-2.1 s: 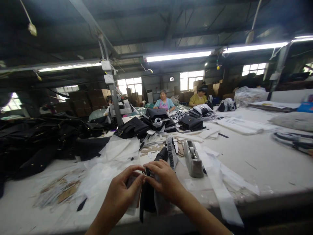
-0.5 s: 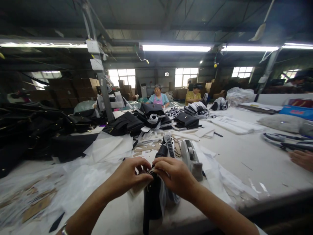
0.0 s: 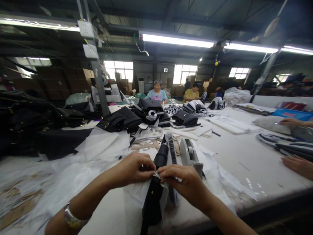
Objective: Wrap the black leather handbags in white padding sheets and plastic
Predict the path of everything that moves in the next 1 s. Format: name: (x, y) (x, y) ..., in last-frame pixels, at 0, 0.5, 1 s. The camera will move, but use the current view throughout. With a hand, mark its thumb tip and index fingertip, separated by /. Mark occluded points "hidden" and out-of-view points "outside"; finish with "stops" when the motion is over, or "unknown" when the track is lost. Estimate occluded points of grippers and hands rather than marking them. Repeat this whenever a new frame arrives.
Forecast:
black leather handbag: (157, 183) (158, 179) (164, 180)
brown hang tag with string: (138, 184) (133, 193) outside
left hand: (154, 174)/(157, 175) (152, 171)/(153, 175) (160, 210)/(163, 209)
right hand: (163, 181)/(159, 180) (168, 174)/(161, 167) (160, 187)/(154, 170)

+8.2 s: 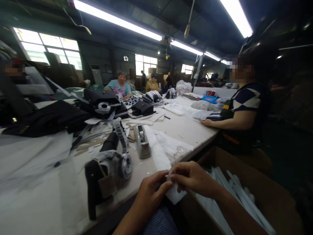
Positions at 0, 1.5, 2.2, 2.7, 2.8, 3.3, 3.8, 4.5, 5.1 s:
black leather handbag: (104, 162) (96, 165) (96, 164) (98, 164) (99, 164) (103, 157) (104, 156) (102, 157) (100, 157)
translucent white wrapping sleeve: (172, 186) outside outside outside outside (73, 234) (75, 223) (77, 224) (80, 196)
left hand: (171, 182)/(173, 173) outside outside outside outside (71, 197)/(90, 188) (66, 187)/(80, 179) (79, 194)/(84, 189) (76, 204)/(89, 185)
right hand: (170, 177)/(170, 181) outside outside outside/(73, 233) (76, 233)/(80, 220) (85, 208)/(90, 199) (84, 189)/(87, 194) (83, 184)/(89, 199) (83, 179)/(86, 196)

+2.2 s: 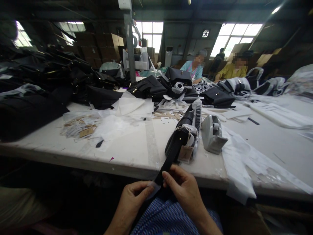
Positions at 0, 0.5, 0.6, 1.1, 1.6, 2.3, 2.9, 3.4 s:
translucent white wrapping sleeve: (149, 195) (153, 190) (156, 189) (165, 168) (166, 162) (169, 164) (175, 149) (176, 152)
left hand: (156, 186)/(157, 183) (158, 180)/(159, 173) (160, 174)/(162, 169) (172, 146)/(175, 147) (168, 137)/(170, 137) (174, 147)/(173, 145) (175, 153)/(182, 145) (178, 171)/(188, 164)
right hand: (163, 173)/(161, 170) (164, 172)/(162, 167) (168, 169)/(166, 163) (174, 158)/(170, 154) (177, 146)/(171, 149) (177, 142)/(175, 154) (180, 138)/(175, 150) (180, 142)/(183, 158)

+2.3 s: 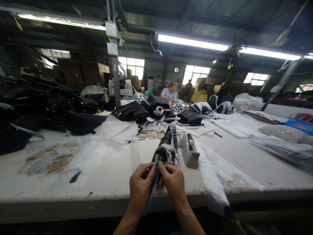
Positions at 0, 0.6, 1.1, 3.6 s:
translucent white wrapping sleeve: (152, 186) (157, 169) (157, 172) hidden
left hand: (156, 167)/(155, 166) (156, 173)/(162, 165) (160, 191)/(168, 181) unknown
right hand: (158, 162)/(158, 174) (160, 158)/(157, 171) (160, 162)/(164, 177) (193, 161)/(192, 165)

